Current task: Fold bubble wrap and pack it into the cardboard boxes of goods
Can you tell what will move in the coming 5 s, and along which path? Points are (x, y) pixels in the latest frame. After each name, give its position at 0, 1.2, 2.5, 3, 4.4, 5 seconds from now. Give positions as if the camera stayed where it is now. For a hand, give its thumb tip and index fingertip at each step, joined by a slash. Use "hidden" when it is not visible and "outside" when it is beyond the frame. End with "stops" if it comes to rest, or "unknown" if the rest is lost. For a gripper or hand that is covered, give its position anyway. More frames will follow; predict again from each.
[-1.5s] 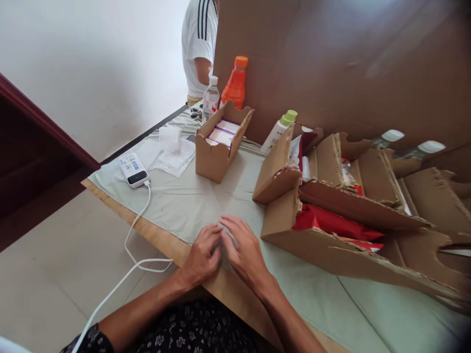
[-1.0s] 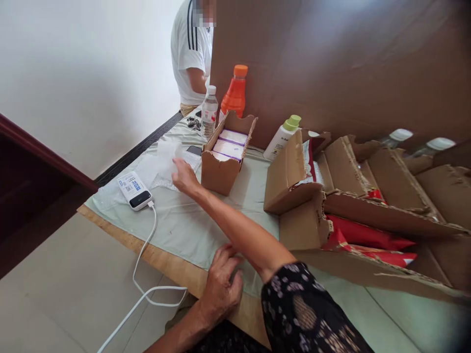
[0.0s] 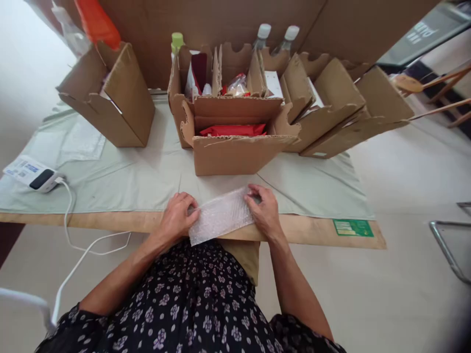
wide bubble wrap sheet: (222, 215) (214, 203) (218, 211) (218, 215) (227, 193) (223, 212)
left hand: (195, 210)/(196, 211) (195, 213)/(203, 187) (212, 216)/(210, 192) (205, 212)/(205, 191) (195, 196)/(188, 188) (195, 215)/(192, 205)
right hand: (247, 197)/(248, 187) (244, 216)/(242, 218) (222, 208)/(224, 190) (239, 217)/(241, 197) (251, 203)/(265, 187) (256, 207)/(267, 190)

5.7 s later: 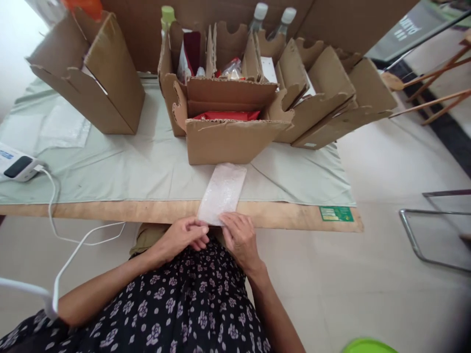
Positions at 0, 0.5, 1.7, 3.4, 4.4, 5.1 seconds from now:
wide bubble wrap sheet: (222, 194) (223, 190) (223, 183) hidden (202, 130) (192, 77)
cardboard box of red snack bags: (230, 127) (230, 127) (230, 127) (235, 130) (234, 128) (263, 63)
left hand: (210, 228)/(207, 229) (212, 202)/(217, 192) (211, 189)/(218, 184) (198, 152)/(208, 142) (208, 154)/(190, 127) (221, 140)/(191, 85)
right hand: (225, 226)/(216, 218) (243, 214)/(242, 201) (230, 194)/(227, 182) unknown

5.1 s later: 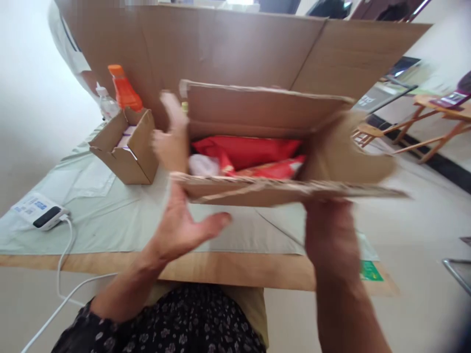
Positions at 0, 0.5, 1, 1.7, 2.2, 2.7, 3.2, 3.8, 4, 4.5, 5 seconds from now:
wide bubble wrap sheet: (204, 166) (217, 172) (132, 217) (146, 212) hidden hidden hidden hidden hidden hidden hidden
cardboard box of red snack bags: (254, 157) (273, 161) (165, 198) (143, 188) (163, 153) (163, 144) stops
cardboard box of white and purple packs: (128, 146) (128, 146) (128, 146) (128, 146) (128, 146) (128, 146) (119, 143) (191, 224) (199, 225) (239, 181) (239, 181)
left hand: (227, 215)/(204, 170) (238, 223)/(211, 174) unknown

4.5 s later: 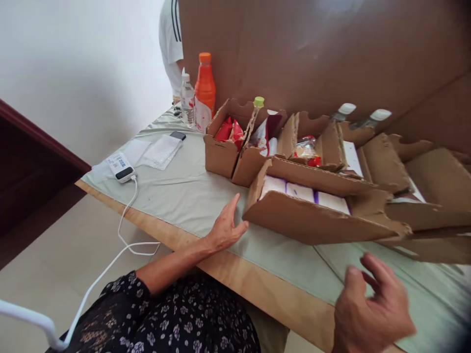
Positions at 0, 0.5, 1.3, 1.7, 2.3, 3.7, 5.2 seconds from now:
long bubble wrap strip: (160, 152) (160, 152) (157, 147) (172, 189) (263, 252) (257, 248) (247, 243)
left hand: (244, 222)/(240, 195) (211, 228)/(219, 219) (213, 227)/(221, 215) (177, 220)/(179, 199) (220, 229)/(221, 223) (232, 248)/(242, 236) (226, 236)/(228, 215)
right hand: (347, 260)/(359, 248) (178, 175)/(172, 175) (161, 148)/(161, 152) (185, 182)/(183, 184) (346, 286)/(338, 286) (265, 262)/(264, 244) (265, 257)/(260, 249)

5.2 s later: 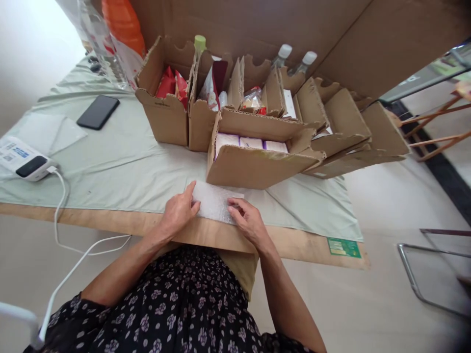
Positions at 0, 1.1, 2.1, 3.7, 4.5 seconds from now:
cardboard box of white and purple packs: (255, 152) (255, 152) (255, 152) (255, 155) (248, 178)
long bubble wrap strip: (215, 202) (214, 203) (264, 194) (262, 140) (247, 165)
left hand: (195, 201)/(193, 182) (191, 191)/(188, 180) (202, 200)/(217, 194) (234, 160)/(223, 136) (204, 189)/(186, 151)
right hand: (231, 208)/(227, 203) (239, 199)/(243, 199) (290, 219)/(276, 208) (296, 169)/(291, 155) (293, 199)/(306, 176)

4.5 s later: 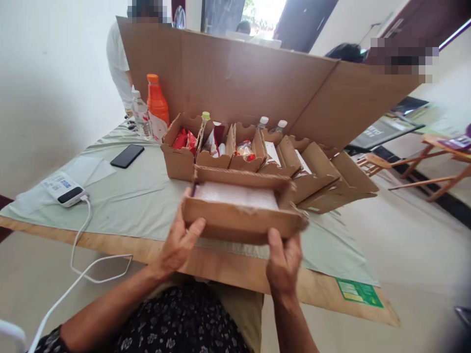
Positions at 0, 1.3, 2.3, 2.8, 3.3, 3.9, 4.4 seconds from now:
cardboard box of white and purple packs: (239, 207) (138, 149) (155, 149) stops
long bubble wrap strip: (235, 196) (137, 142) (156, 135) stops
left hand: (204, 213)/(192, 185) (154, 174)/(123, 164) (169, 182)/(162, 169) (202, 210)/(199, 203) (262, 241)/(267, 230) stops
right hand: (275, 225)/(285, 207) (160, 188)/(161, 180) (165, 217)/(164, 211) (255, 301)/(244, 294) (341, 191)/(333, 189) (327, 194)/(329, 189) (364, 176)/(362, 178)

